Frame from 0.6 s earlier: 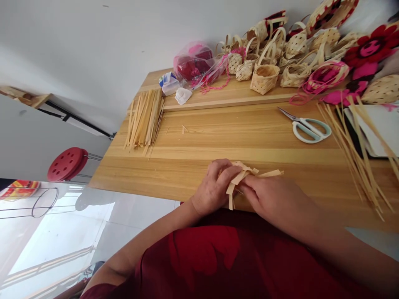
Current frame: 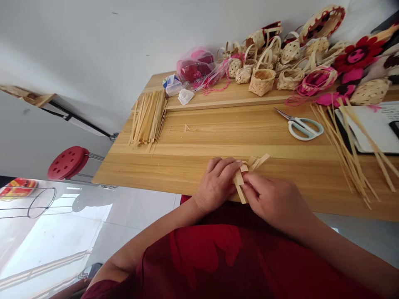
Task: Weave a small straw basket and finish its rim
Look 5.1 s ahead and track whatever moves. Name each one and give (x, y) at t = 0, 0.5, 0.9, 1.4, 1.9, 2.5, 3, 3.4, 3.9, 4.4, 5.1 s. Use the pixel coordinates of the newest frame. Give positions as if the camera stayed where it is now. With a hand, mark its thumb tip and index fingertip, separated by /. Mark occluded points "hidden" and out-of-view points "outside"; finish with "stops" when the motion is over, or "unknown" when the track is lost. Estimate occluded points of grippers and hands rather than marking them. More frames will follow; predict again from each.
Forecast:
small unfinished straw basket: (243, 174) (224, 168) (232, 172) (229, 174) (227, 177) (229, 169) (228, 165) (230, 167) (228, 169) stops
left hand: (241, 179)/(244, 163) (240, 182)/(219, 158) (236, 189)/(229, 167) (239, 192)/(221, 152) (241, 194)/(223, 167) (237, 182)/(219, 165) (235, 179)/(224, 158) (235, 177)/(233, 168) (233, 180)/(227, 176) (230, 176)/(226, 178) (232, 183)/(228, 176)
right hand: (244, 183)/(249, 193) (244, 180)/(241, 174) (244, 175)/(242, 177) (245, 176)/(243, 181) (245, 183)/(244, 180) (236, 175)/(235, 164) (236, 173)/(236, 155) (238, 167)/(242, 167) (238, 170)/(237, 171) (232, 178)/(232, 175) (236, 175)/(234, 177)

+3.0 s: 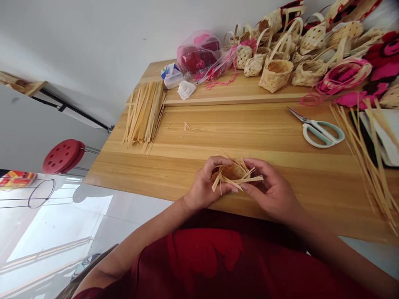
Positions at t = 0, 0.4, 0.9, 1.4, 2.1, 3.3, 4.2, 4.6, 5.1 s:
small unfinished straw basket: (233, 174) (234, 178) (233, 180) (232, 183) (233, 183) stops
left hand: (240, 193)/(229, 166) (241, 190)/(238, 179) (238, 193)/(230, 187) (234, 190)/(229, 190) (237, 198)/(232, 188) (221, 186)/(232, 190) (225, 192)/(235, 197) (228, 192)/(234, 195) (237, 193)/(239, 191)
right hand: (241, 184)/(242, 162) (244, 178)/(249, 178) (243, 182)/(243, 182) (237, 192)/(237, 187) (241, 188)/(239, 188) (254, 214)/(240, 214) (252, 208)/(238, 206) (247, 197)/(249, 185) (252, 183)/(252, 186)

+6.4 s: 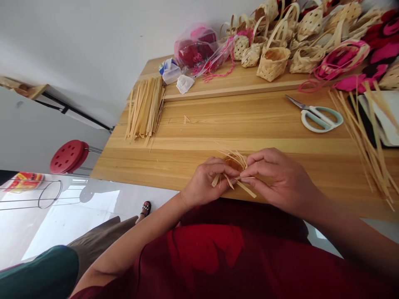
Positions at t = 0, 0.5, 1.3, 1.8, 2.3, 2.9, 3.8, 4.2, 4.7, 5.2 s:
small unfinished straw basket: (234, 168) (231, 167) (234, 167) (233, 166) (231, 166) (228, 163) (232, 167) stops
left hand: (237, 180)/(239, 178) (232, 177)/(232, 181) (232, 178)/(235, 177) (233, 178)/(234, 180) (231, 177)/(233, 177) (228, 176)/(231, 175) (231, 178)/(231, 176) (234, 178)/(235, 177) (226, 180)/(231, 183) (224, 180)/(232, 181)
right hand: (245, 175)/(241, 178) (234, 169)/(238, 174) (244, 169)/(244, 173) (240, 162)/(245, 171) (243, 170)/(240, 171) (244, 164)/(239, 168) (245, 170)/(236, 176) (249, 175)/(241, 180) (253, 182)/(244, 188) (249, 180)/(250, 181)

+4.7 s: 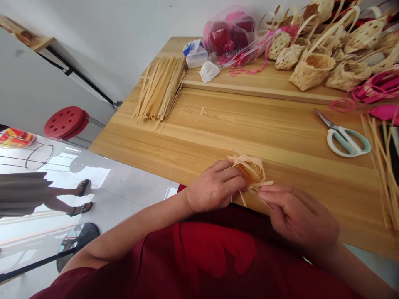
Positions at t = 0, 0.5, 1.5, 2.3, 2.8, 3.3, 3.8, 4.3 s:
left hand: (239, 185)/(244, 189) (238, 185)/(246, 188) (247, 187)/(253, 185) (249, 181)/(250, 180) (250, 185)/(251, 183) (252, 185)/(248, 184) (250, 184)/(250, 184) (245, 188)/(244, 188)
right hand: (269, 194)/(259, 198) (265, 191)/(268, 192) (269, 186)/(262, 183) (261, 197)/(257, 178) (258, 193)/(255, 186) (256, 185)/(258, 183) (260, 180)/(259, 173) (253, 181)/(253, 185)

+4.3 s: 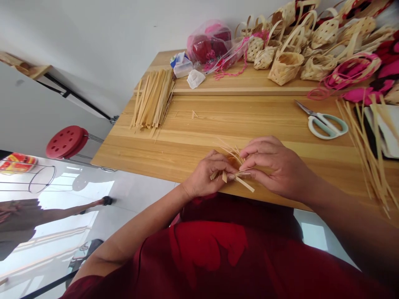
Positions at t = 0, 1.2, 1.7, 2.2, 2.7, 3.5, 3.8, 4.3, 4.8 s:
left hand: (237, 177)/(237, 178) (232, 171)/(233, 175) (234, 172)/(234, 175) (232, 170)/(232, 175) (232, 170)/(232, 175) (230, 167)/(228, 172) (231, 169)/(228, 173) (232, 170)/(227, 174) (229, 170)/(228, 172)
right hand: (242, 169)/(243, 174) (240, 164)/(237, 169) (236, 165)/(241, 171) (238, 162)/(244, 168) (239, 162)/(246, 167) (233, 160)/(241, 164) (232, 160)/(239, 166) (235, 158)/(231, 162) (233, 157)/(232, 162)

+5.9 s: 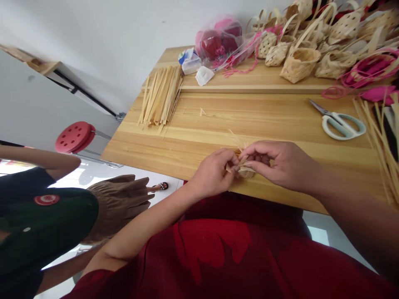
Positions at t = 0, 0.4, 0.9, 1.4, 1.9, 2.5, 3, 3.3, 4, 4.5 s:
small unfinished straw basket: (244, 165) (244, 166) (246, 164) (244, 164) (247, 166) (246, 165) (249, 171) stops
left hand: (235, 169)/(236, 169) (237, 169)/(237, 169) (237, 168)/(237, 169) (236, 168)/(235, 169) (238, 170)/(237, 171) (237, 173)/(236, 174) (239, 174)/(237, 175) (240, 172)/(240, 173) (236, 173)/(243, 175) (242, 175)/(243, 178)
right hand: (246, 164)/(242, 163) (248, 163)/(250, 167) (255, 171)/(251, 171) (249, 169)/(251, 169) (250, 161)/(256, 167) (262, 169)/(251, 173) (256, 161)/(252, 169) (253, 159)/(254, 167) (270, 167)/(259, 160) (251, 179)/(252, 182)

